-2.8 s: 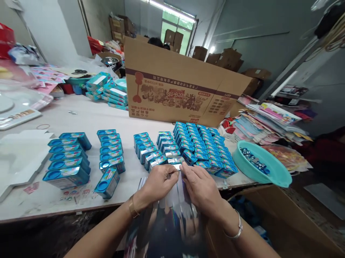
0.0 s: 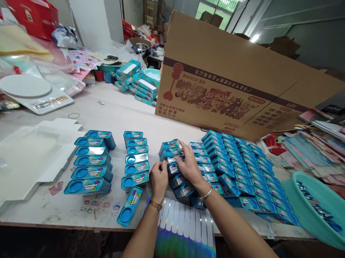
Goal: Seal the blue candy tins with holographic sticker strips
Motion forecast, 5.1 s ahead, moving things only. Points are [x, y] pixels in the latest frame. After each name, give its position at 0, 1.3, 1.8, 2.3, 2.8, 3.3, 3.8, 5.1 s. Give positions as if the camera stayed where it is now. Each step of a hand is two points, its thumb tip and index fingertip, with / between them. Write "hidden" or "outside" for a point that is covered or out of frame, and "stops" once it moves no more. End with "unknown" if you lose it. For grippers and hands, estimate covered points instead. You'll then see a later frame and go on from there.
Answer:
holographic sticker sheet: [185, 235] [185, 235] [185, 235] [185, 235] [179, 243] [173, 251] outside outside
holographic sticker strip: [171, 160] [171, 152] [170, 152] [170, 152] [178, 164] hidden hidden hidden
left hand: [165, 161]/[166, 169] [165, 148]/[168, 157] [162, 151]/[165, 157] [162, 150]/[163, 155] [164, 218]/[158, 196] [146, 250]/[133, 222] outside/[147, 240] [176, 226]/[173, 237]
right hand: [177, 156]/[177, 140] [176, 145]/[178, 149] [175, 147]/[173, 150] [174, 149]/[175, 144] [203, 215]/[197, 205] outside/[222, 252] unknown

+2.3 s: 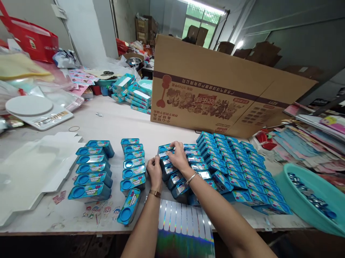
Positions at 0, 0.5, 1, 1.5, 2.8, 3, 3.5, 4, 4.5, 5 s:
holographic sticker sheet: [185, 235] [178, 242] [173, 251] outside outside outside outside outside outside outside
holographic sticker strip: [164, 154] [170, 164] hidden hidden hidden hidden hidden hidden hidden hidden
left hand: [157, 154]/[159, 158] [160, 216]/[155, 196] [145, 248]/[132, 224] outside/[143, 231] [172, 223]/[170, 235] [172, 221]/[172, 234] [172, 221]/[175, 225] [172, 224]/[174, 215] [168, 221]/[170, 209] [168, 220]/[169, 208]
right hand: [169, 152]/[169, 148] [194, 207]/[188, 199] outside/[216, 242] unknown

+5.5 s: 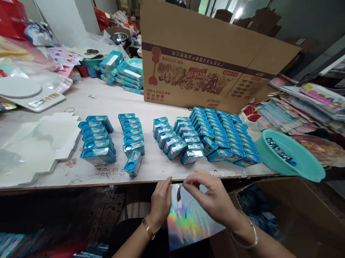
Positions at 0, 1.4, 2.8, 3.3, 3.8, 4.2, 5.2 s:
holographic sticker strip: [180, 191] [158, 121] [162, 120] [179, 110] [216, 144] [195, 154] [143, 122]
row of blue candy tins: [169, 138] [169, 138] [168, 138] [167, 128] [166, 120] stops
blue candy tin: [133, 163] [133, 163] [133, 163] [133, 163] [133, 163] [133, 163] [149, 151]
left hand: [169, 185]/[172, 177] [151, 120]/[155, 124] [155, 131]/[152, 127] unknown
right hand: [184, 184]/[184, 190] [161, 117]/[161, 119] [162, 106]/[164, 110] [187, 109]/[188, 108] [220, 142]/[219, 140] [198, 148]/[198, 144] [150, 119]/[150, 110]

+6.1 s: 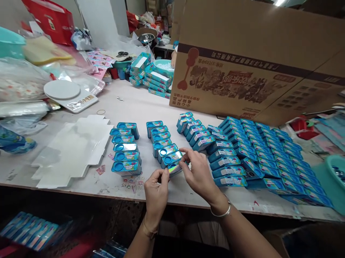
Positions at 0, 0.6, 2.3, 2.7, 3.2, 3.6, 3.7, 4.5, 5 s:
holographic sticker sheet: hidden hidden outside outside outside outside outside outside [199, 238]
holographic sticker strip: [174, 168] [172, 167] [182, 164] stops
left hand: [168, 169]/[169, 180] [168, 169]/[169, 181] [245, 236]/[230, 226] [237, 226]/[242, 228] unknown
right hand: [182, 162]/[178, 152] [181, 160]/[176, 149] outside outside outside outside outside [248, 252]/[246, 256] [227, 206]/[227, 208]

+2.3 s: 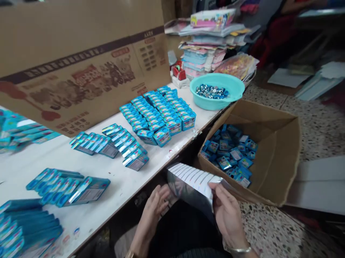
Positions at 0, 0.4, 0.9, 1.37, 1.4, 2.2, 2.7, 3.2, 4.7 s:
holographic sticker sheet: [194, 189] [179, 196] [152, 224] outside outside [118, 250] [122, 225] [124, 232] [119, 249]
left hand: [157, 188]/[162, 185] [143, 190]/[144, 189] unknown
right hand: [215, 188]/[210, 185] [208, 233]/[201, 227] [102, 248]/[92, 208] [110, 220]/[115, 203] [116, 216]/[121, 203] [120, 215]/[137, 211] [121, 189]/[131, 185] [101, 221]/[96, 222] outside

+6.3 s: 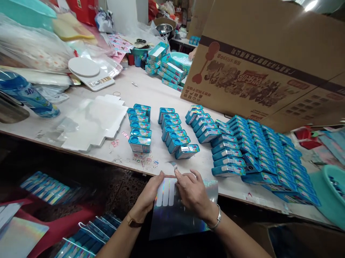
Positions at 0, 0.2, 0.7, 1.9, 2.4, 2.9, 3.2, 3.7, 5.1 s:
holographic sticker sheet: [182, 208] [182, 209] [192, 198] [192, 198] [192, 198] [192, 198] [192, 198] [192, 198] [198, 226]
holographic sticker strip: [174, 166] [179, 188] [180, 150] [177, 141] [185, 116] [179, 130] [176, 133] [174, 136] [181, 141]
left hand: [166, 171]/[174, 178] [167, 177]/[167, 175] [165, 155]/[175, 155] [172, 140]/[168, 138] [168, 139]/[164, 137] [171, 127]/[172, 138] [170, 131]/[170, 140] [168, 135]/[169, 143] [188, 182]/[191, 177]
right hand: [182, 186]/[176, 172] [191, 182]/[190, 159] [185, 144]/[192, 117] [185, 137]/[188, 118] [189, 133]/[189, 118] [186, 127]/[184, 129] [182, 128]/[181, 133] [181, 131]/[180, 128] [201, 206]/[192, 196]

